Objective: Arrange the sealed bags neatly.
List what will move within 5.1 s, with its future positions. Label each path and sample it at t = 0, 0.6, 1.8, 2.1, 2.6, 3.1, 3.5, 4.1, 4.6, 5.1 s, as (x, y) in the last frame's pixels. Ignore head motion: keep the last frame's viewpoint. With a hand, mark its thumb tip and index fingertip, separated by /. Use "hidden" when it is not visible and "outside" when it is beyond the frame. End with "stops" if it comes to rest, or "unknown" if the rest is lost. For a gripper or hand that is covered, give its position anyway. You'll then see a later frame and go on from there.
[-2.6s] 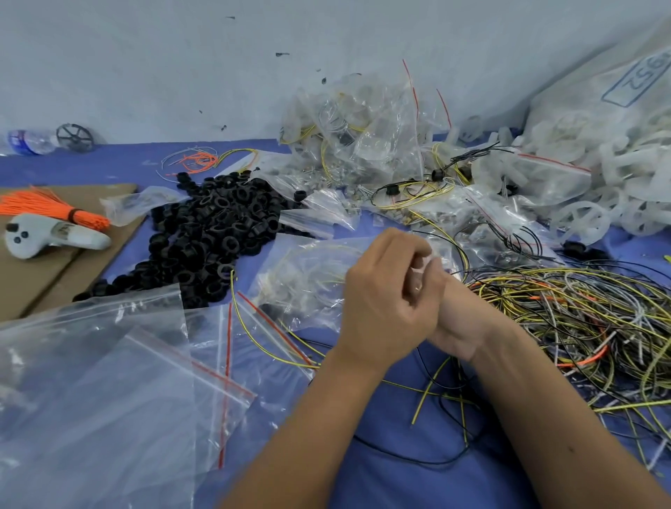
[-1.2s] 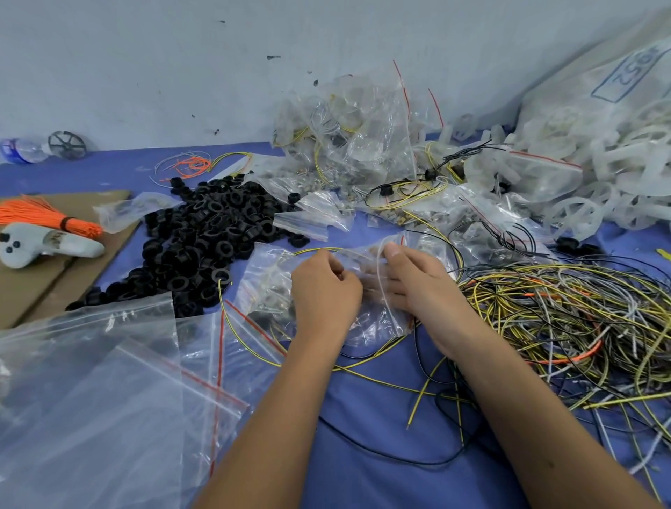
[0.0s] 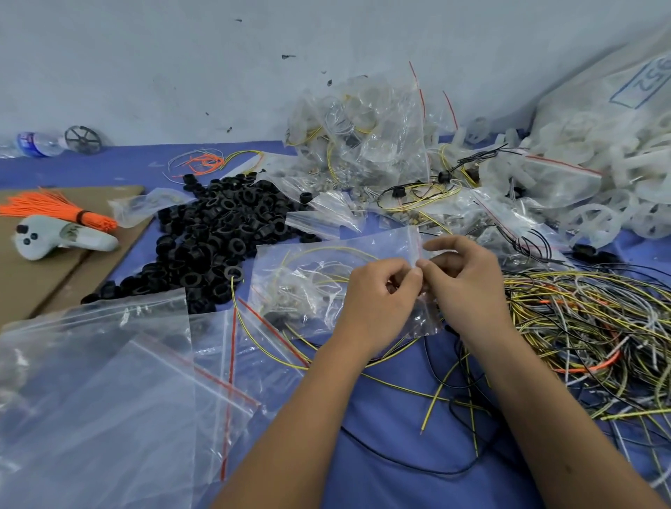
clear zip bag with parts: (330, 289) (324, 287) (315, 282) (311, 284) (312, 284) (314, 282) (323, 282) stops
thin black cable: hidden hidden hidden (448, 288) (448, 284) (450, 279) (455, 262) (426, 270) stops
left hand: (416, 269)/(409, 294) (394, 271)/(384, 280) (371, 267)/(367, 268) (367, 266)/(365, 268) (368, 267)/(367, 268) (370, 268)/(369, 269) (389, 274)/(383, 275) (437, 273)/(437, 252) (402, 262)/(406, 269) (395, 268)/(400, 274)
right hand: (421, 262)/(423, 249) (430, 250)/(410, 251) (431, 296)/(433, 281) (436, 296)/(439, 297) (444, 290)/(458, 283) (445, 281)/(455, 277) (465, 252)/(466, 253) (435, 263)/(433, 260) (456, 241)/(439, 244) (422, 273)/(435, 292)

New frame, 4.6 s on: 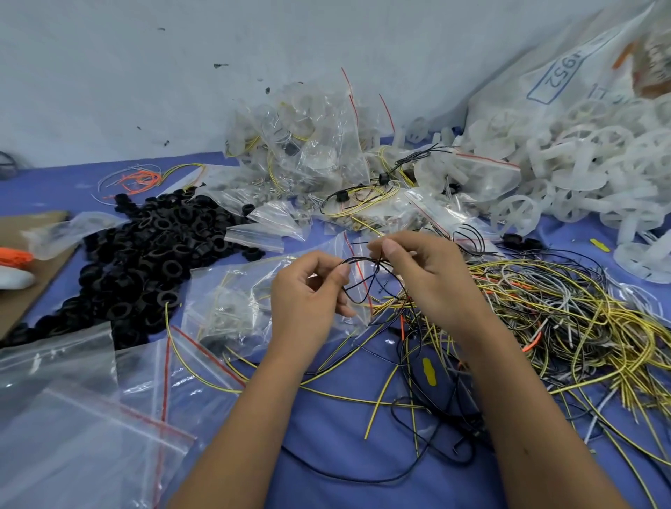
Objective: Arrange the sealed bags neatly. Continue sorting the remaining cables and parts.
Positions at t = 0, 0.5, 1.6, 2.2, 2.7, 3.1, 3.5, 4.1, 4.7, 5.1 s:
clear zip bag with parts: (262, 301) (262, 301) (262, 301) (262, 301) (262, 301) (272, 302) (268, 304) (258, 300) (276, 295) (282, 289)
thin black cable: (365, 275) (361, 275) (365, 273) (327, 265) (341, 265) (423, 213) (458, 192) (353, 278) (286, 293) (286, 272)
left hand: (341, 268)/(344, 276) (335, 275)/(339, 281) (351, 265)/(354, 283) (324, 249)/(329, 272) (322, 245)/(337, 256) (363, 274)/(331, 287) (321, 281)/(318, 300) (333, 260)/(331, 267) (364, 269)/(366, 276) (371, 268)/(373, 276)
right hand: (387, 243)/(373, 247) (359, 278)/(375, 295) (370, 266)/(382, 283) (329, 291)/(321, 280) (351, 268)/(341, 271) (422, 228)/(419, 223) (448, 213)/(436, 206) (361, 276)/(363, 289) (352, 275)/(347, 283) (384, 210)/(310, 255)

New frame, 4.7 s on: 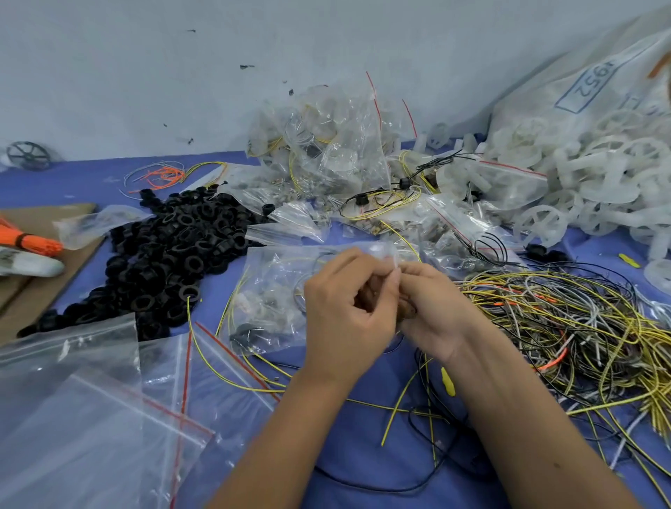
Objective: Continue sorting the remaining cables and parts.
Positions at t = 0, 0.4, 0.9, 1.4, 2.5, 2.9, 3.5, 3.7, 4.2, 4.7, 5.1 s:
clear zip bag with parts: (296, 296) (302, 290) (294, 296) (285, 307) (284, 302) (281, 291) (267, 291) (267, 293) (298, 294) stops
thin black cable: (306, 294) (306, 273) (283, 296) (249, 313) (264, 304) (253, 306) (246, 308) (244, 308) (253, 303) (245, 311) (244, 313)
left hand: (386, 274)/(388, 281) (393, 273)/(396, 281) (375, 259)/(376, 268) (302, 264)/(302, 263) (364, 267)/(360, 281) (371, 263)/(365, 286) (331, 253)/(335, 274) (323, 249)/(328, 271) (371, 252)/(368, 272) (362, 246)/(362, 265) (364, 250)/(363, 268)
right hand: (373, 279)/(369, 287) (408, 216)/(330, 257) (377, 214)/(334, 270) (356, 285)/(347, 293) (359, 296)/(356, 298) unknown

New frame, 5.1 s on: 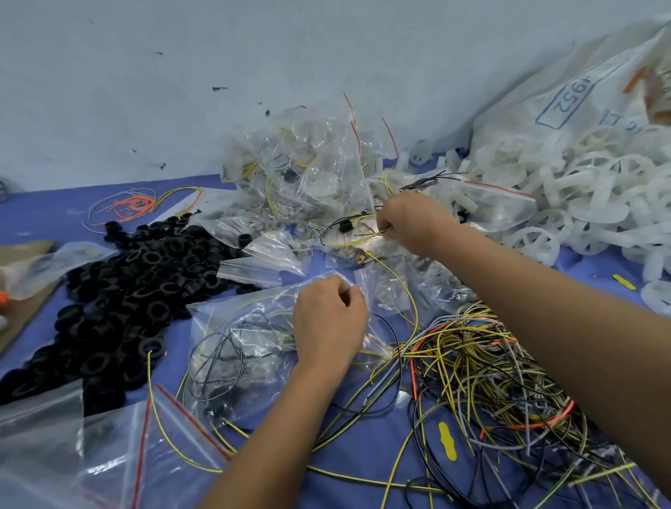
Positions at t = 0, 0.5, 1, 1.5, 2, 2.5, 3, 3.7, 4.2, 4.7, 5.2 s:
clear zip bag with parts: (275, 341) (275, 341) (275, 350) (275, 350) (275, 350) (275, 350) (275, 350) (275, 350) (269, 351) (254, 352) (236, 363)
thin black cable: (218, 363) (227, 358) (215, 361) (215, 361) (215, 361) (215, 361) (215, 361) (215, 361) (226, 353) (204, 354) (214, 358)
looped yellow cable: (367, 229) (362, 165) (384, 162) (382, 298) (357, 348) (332, 343) (291, 310) (279, 316) (374, 271) (492, 254) (326, 315)
left hand: (348, 287)/(347, 308) (338, 279)/(340, 300) (284, 239)/(293, 247) (344, 243)/(346, 278) (327, 301)/(321, 305) (290, 276)/(295, 318) (238, 277)/(260, 304) (246, 278)/(262, 306) (345, 306)/(338, 308) (325, 320)/(325, 343) (311, 309)/(312, 314)
right hand: (398, 230)/(396, 239) (402, 172)/(398, 175) (415, 115)/(406, 124) (364, 235)/(372, 249) (417, 257)/(408, 279) (341, 281)/(352, 287) (300, 327)/(332, 314) (324, 309)/(321, 322) (426, 254)/(398, 267) (466, 248)/(465, 246) (350, 310)/(333, 329)

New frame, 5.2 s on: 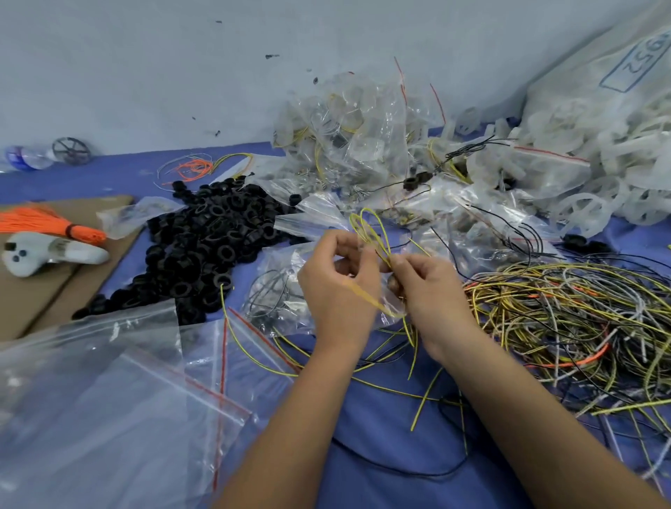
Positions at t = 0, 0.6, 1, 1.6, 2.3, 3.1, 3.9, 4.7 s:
clear zip bag with parts: (299, 289) (304, 285) (340, 288) (343, 297) (310, 286) (317, 285) (328, 291) (322, 292)
thin black cable: (273, 294) (274, 292) (302, 298) (295, 297) (264, 297) (278, 297) (292, 299) (293, 301)
looped yellow cable: (377, 252) (407, 313) (406, 282) (439, 326) (387, 277) (300, 283) (308, 282) (298, 291)
left hand: (362, 251)/(364, 253) (389, 238)/(385, 248) (429, 261)/(432, 262) (389, 283)/(405, 266) (346, 265)/(348, 266) (404, 259)/(394, 271) (414, 258)/(410, 270) (377, 241)/(372, 231)
right hand: (396, 257)/(379, 273) (396, 275)/(396, 293) (396, 274)/(394, 275) (385, 278)/(389, 286) (408, 274)/(408, 274) (389, 293)/(381, 297) (402, 255)/(393, 260) (398, 285)/(394, 295)

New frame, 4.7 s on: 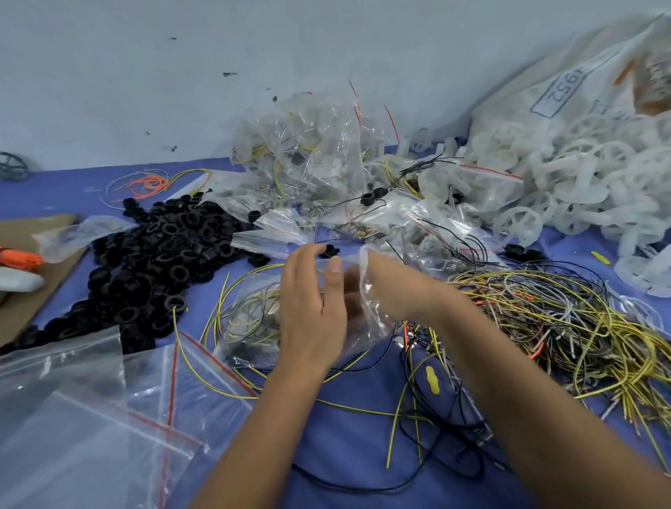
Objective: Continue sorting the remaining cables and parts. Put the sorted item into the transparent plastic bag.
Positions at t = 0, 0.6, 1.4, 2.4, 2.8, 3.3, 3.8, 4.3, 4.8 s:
clear zip bag with parts: (281, 310) (288, 313) (290, 315) (270, 312) (267, 313) (274, 310) (269, 306) (276, 306) (277, 309)
thin black cable: (252, 320) (243, 320) (245, 317) (235, 320) (233, 318) (234, 318) (230, 319) hidden hidden
looped yellow cable: (257, 310) (262, 309) (264, 305) (242, 312) (237, 313) (238, 312) stops
white plastic spoked wheel: hidden hidden hidden (354, 265) (365, 273) (359, 256) (343, 285) (271, 311) (270, 318)
left hand: (331, 258)/(328, 248) (381, 303)/(352, 270) (355, 292)/(356, 305) (318, 280)/(326, 287) (313, 269)/(320, 276) (320, 269)/(327, 276) (333, 260)/(339, 260) (354, 266)/(359, 263) (358, 260)/(362, 264)
right hand: (355, 299)/(351, 310) (487, 215)/(483, 219) (484, 187)/(489, 195) (374, 253)/(388, 234) (383, 251)/(381, 253) (375, 246)/(371, 251) (353, 265)/(357, 273) (329, 303)/(316, 298) (330, 289)/(322, 290)

